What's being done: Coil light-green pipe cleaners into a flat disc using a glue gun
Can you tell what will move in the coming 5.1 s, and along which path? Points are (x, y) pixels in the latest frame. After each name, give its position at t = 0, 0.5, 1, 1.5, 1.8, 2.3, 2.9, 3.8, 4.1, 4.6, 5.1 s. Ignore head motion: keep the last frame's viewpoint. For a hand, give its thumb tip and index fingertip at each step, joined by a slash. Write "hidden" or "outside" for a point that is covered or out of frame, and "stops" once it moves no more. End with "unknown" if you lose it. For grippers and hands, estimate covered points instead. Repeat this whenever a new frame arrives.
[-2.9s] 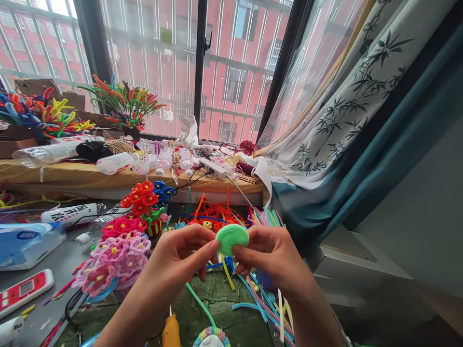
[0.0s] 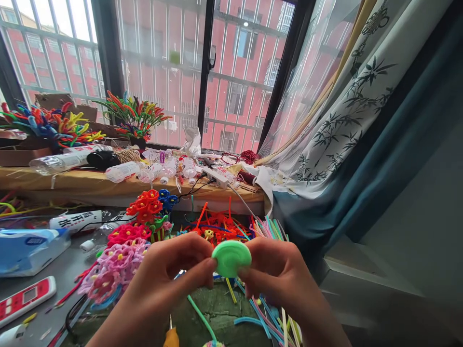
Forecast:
light-green coiled pipe cleaner disc: (231, 257) (234, 266) (231, 262) (231, 260) (232, 260) (234, 265) (235, 266) (232, 261) (232, 258) (235, 271) (234, 273)
left hand: (227, 261)/(220, 269) (219, 270)/(216, 282) (216, 267)/(215, 276) (215, 264)/(215, 276) (215, 264)/(215, 275) (215, 267)/(214, 283) (216, 267)/(215, 284) (213, 260)/(212, 273) (215, 261)/(212, 274) (220, 268)/(218, 283) (213, 273)/(210, 287)
right hand: (230, 285)/(233, 268) (226, 289)/(236, 277) (223, 285)/(233, 273) (222, 279)/(231, 269) (223, 280)/(234, 271) (224, 285)/(236, 276) (226, 280)/(238, 279) (225, 275)/(234, 276) (235, 280)/(235, 258) (240, 252)/(239, 264) (269, 233)/(271, 276)

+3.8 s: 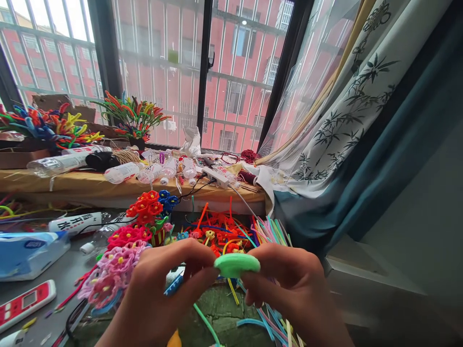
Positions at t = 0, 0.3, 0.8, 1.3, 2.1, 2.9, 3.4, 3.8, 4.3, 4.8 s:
light-green coiled pipe cleaner disc: (237, 265) (236, 261) (239, 274) (238, 277) (250, 308) (248, 303) (247, 301) (240, 278) (226, 255) (230, 268)
left hand: (217, 263)/(216, 277) (219, 264)/(216, 278) (224, 271)/(222, 287) (217, 277)/(214, 292) (218, 301)/(213, 323) (219, 297)/(212, 311) (217, 297)/(212, 312) (223, 277)/(221, 294) (222, 261)/(211, 271) (230, 271)/(216, 278)
right hand: (230, 280)/(238, 280) (240, 285)/(239, 261) (244, 255)/(243, 268) (274, 235)/(276, 279) (242, 253)/(264, 267) (240, 252)/(261, 269) (242, 252)/(272, 277) (237, 243)/(249, 264) (240, 237)/(247, 267) (239, 242)/(248, 261)

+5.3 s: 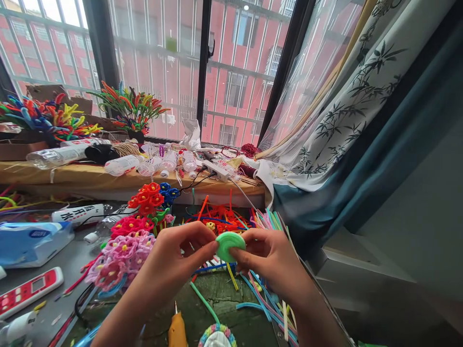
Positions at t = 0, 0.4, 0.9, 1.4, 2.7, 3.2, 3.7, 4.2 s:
light-green coiled pipe cleaner disc: (230, 247) (227, 239) (224, 239) (226, 255) (226, 241) (227, 242) (229, 239) (229, 244)
left hand: (224, 244)/(218, 252) (219, 239)/(218, 243) (221, 238)/(216, 242) (226, 250)/(219, 256) (219, 233)/(217, 241) (217, 229)/(213, 234) (221, 235)/(218, 244) (218, 239)/(219, 246)
right hand: (222, 258)/(232, 255) (221, 250)/(229, 248) (224, 250)/(227, 245) (224, 254)/(227, 255) (226, 245)/(231, 242) (226, 247)/(231, 243) (230, 245)/(235, 240) (229, 239)/(231, 241)

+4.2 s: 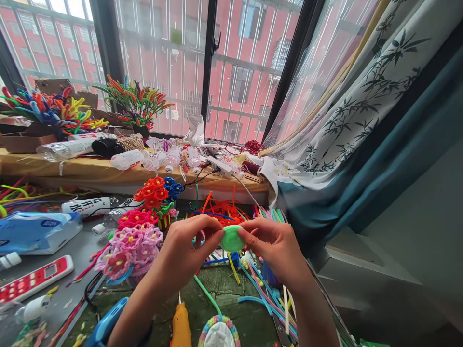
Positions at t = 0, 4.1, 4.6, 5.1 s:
light-green coiled pipe cleaner disc: (233, 238) (219, 266) (221, 263) (218, 290)
orange-yellow glue gun: (181, 328) hidden hidden outside
right hand: (233, 233)/(235, 236) (223, 261)/(227, 271) (227, 264)/(233, 259) (221, 294)/(228, 280)

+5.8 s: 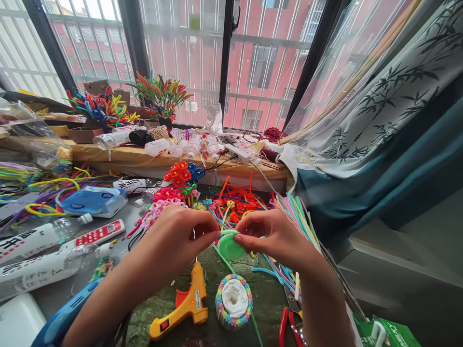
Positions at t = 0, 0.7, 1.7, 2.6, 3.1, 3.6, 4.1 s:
light-green coiled pipe cleaner disc: (231, 246) (229, 241) (229, 237) (239, 209) (243, 202) (240, 205) (240, 208)
left hand: (216, 234)/(216, 245) (215, 231)/(218, 239) (211, 231)/(216, 234) (225, 208)/(230, 201) (229, 200)/(239, 193) (228, 202)/(238, 193) (226, 203)/(233, 184)
right hand: (227, 247)/(234, 243) (231, 239)/(234, 236) (233, 237)/(236, 229) (250, 209)/(245, 199) (244, 208)/(240, 191) (244, 208)/(237, 195) (239, 210)/(238, 199)

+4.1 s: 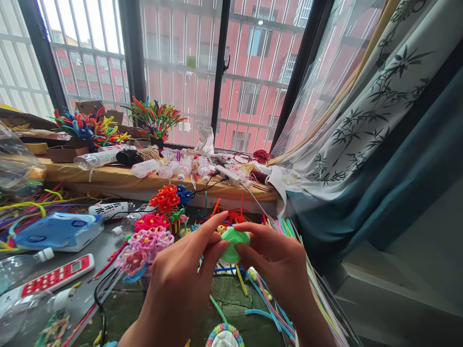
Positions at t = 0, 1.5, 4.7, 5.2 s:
light-green coiled pipe cleaner disc: (233, 245) (217, 280) (204, 276) (211, 258)
right hand: (232, 247)/(231, 234) (215, 277)/(219, 259) (207, 269)/(208, 256) (215, 262)/(212, 243)

